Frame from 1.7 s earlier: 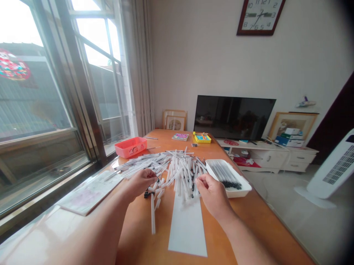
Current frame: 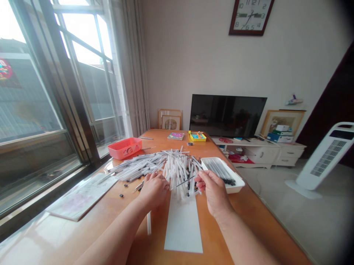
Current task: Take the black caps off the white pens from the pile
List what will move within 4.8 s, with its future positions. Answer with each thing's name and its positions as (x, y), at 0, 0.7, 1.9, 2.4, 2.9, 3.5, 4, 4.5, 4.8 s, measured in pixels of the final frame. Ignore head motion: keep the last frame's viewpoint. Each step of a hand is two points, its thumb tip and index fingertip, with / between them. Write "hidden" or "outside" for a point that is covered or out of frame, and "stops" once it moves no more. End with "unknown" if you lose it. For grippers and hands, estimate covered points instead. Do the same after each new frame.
white pen barrel: hidden (160, 179) (168, 189) (169, 192) (170, 197) (186, 186) (186, 186) (185, 186) (183, 188)
thin black pen refill: (185, 181) (188, 179) (192, 176) (189, 179) hidden hidden hidden hidden hidden
left hand: (167, 188)/(169, 192) (162, 176)/(164, 172) (173, 185)/(179, 188) (174, 189)/(180, 193) (173, 181)/(175, 184) (150, 167)/(149, 168) (151, 183)/(155, 180) (156, 172)/(157, 174) (158, 173)/(161, 170)
right hand: (201, 171)/(199, 176) (203, 171)/(201, 176) (209, 169)/(206, 172) (206, 169)/(202, 174) (189, 178)/(186, 183) (184, 188)/(183, 193) (184, 189)/(183, 194) stops

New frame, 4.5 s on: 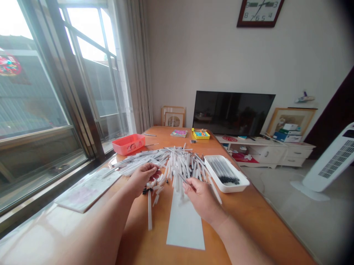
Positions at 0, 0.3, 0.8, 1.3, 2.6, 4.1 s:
white pen barrel: (188, 183) (186, 185) (183, 186) (183, 187) (178, 185) (181, 182)
small black pen cap: (158, 169) (160, 169) (165, 172) stops
left hand: (159, 168)/(159, 170) (160, 169)/(163, 166) (164, 170)/(165, 173) (165, 170)/(165, 175) (167, 171)/(167, 175) (167, 168)/(168, 174)

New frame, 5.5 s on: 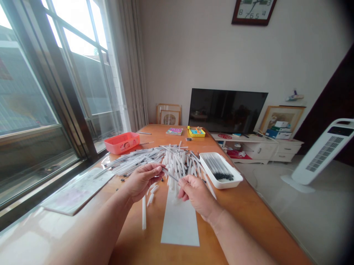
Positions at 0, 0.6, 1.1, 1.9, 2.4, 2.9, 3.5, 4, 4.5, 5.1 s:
white pen barrel: (176, 180) (175, 185) (177, 193) (187, 187) (188, 187) (188, 184) (192, 171) (189, 172) stops
left hand: (162, 169)/(164, 168) (162, 170)/(165, 169) (165, 171)/(168, 172) (153, 175)/(155, 173) (152, 179)/(156, 175) (161, 174)/(162, 168) (175, 183)/(175, 183) (176, 185)/(177, 185) (176, 183)/(175, 189) (177, 184)/(176, 189)
right hand: (180, 179)/(180, 188) (179, 181)/(176, 194) (174, 185)/(174, 193) (185, 176)/(185, 184) (186, 175)/(185, 183) (188, 173)/(187, 181) (195, 168)/(192, 171) (190, 171)/(188, 174) stops

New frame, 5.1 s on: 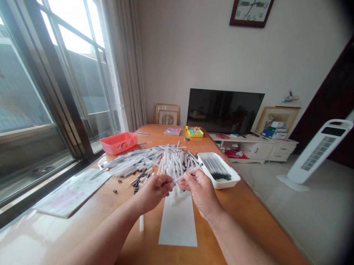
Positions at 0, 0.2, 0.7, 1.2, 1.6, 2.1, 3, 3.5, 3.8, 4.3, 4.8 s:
white pen barrel: (187, 174) (187, 173) (185, 175) (224, 155) (218, 164) hidden hidden hidden hidden hidden hidden
left hand: (175, 185)/(174, 190) (175, 184)/(173, 189) (173, 182)/(173, 183) (167, 173)/(167, 172) (163, 170)/(162, 170) (158, 168)/(157, 167) (145, 182)/(149, 181) (144, 184)/(145, 185) stops
right hand: (187, 173)/(185, 176) (187, 172)/(185, 175) (202, 164)/(199, 168) (231, 162)/(233, 162) (226, 168)/(226, 168) (227, 168)/(226, 166) (186, 180)/(187, 184) stops

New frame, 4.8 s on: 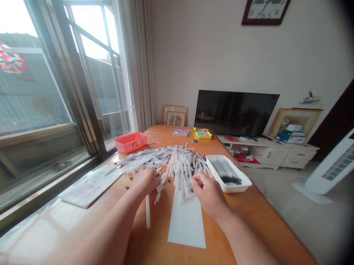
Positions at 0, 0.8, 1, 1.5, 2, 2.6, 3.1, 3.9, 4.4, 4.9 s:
thin black pen refill: hidden (166, 179) (180, 185) (210, 168) (215, 166) (221, 164) (212, 166) hidden hidden hidden
white pen barrel: hidden hidden hidden (191, 192) (193, 189) (192, 180) (194, 179) (187, 172) (193, 181) (191, 183)
left hand: (154, 180)/(154, 183) (163, 178)/(161, 182) (181, 185)/(178, 188) (188, 198)/(186, 196) (182, 193)/(182, 196) (183, 187)/(181, 189) (184, 187)/(181, 190) (184, 181)/(183, 184) (164, 167)/(164, 168) (159, 175)/(162, 176)
right hand: (195, 181)/(194, 185) (194, 183)/(190, 180) (190, 188)/(181, 180) (208, 169)/(205, 172) (214, 167)/(209, 170) (216, 165)/(210, 168) (209, 166)/(203, 168) (194, 175)/(190, 176) (194, 178)/(191, 181) (189, 184)/(186, 183)

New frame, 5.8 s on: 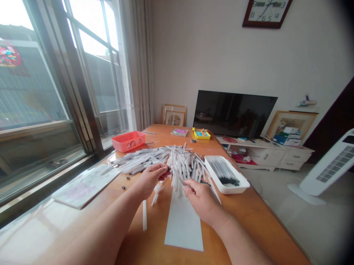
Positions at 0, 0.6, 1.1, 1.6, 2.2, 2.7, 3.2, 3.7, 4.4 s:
right hand: (186, 188)/(183, 189) (185, 190)/(182, 193) (185, 190)/(183, 194) (183, 187)/(183, 202) (182, 187)/(181, 193) (182, 188)/(179, 197) (182, 188)/(179, 196) (182, 187)/(185, 189) (189, 180)/(182, 192)

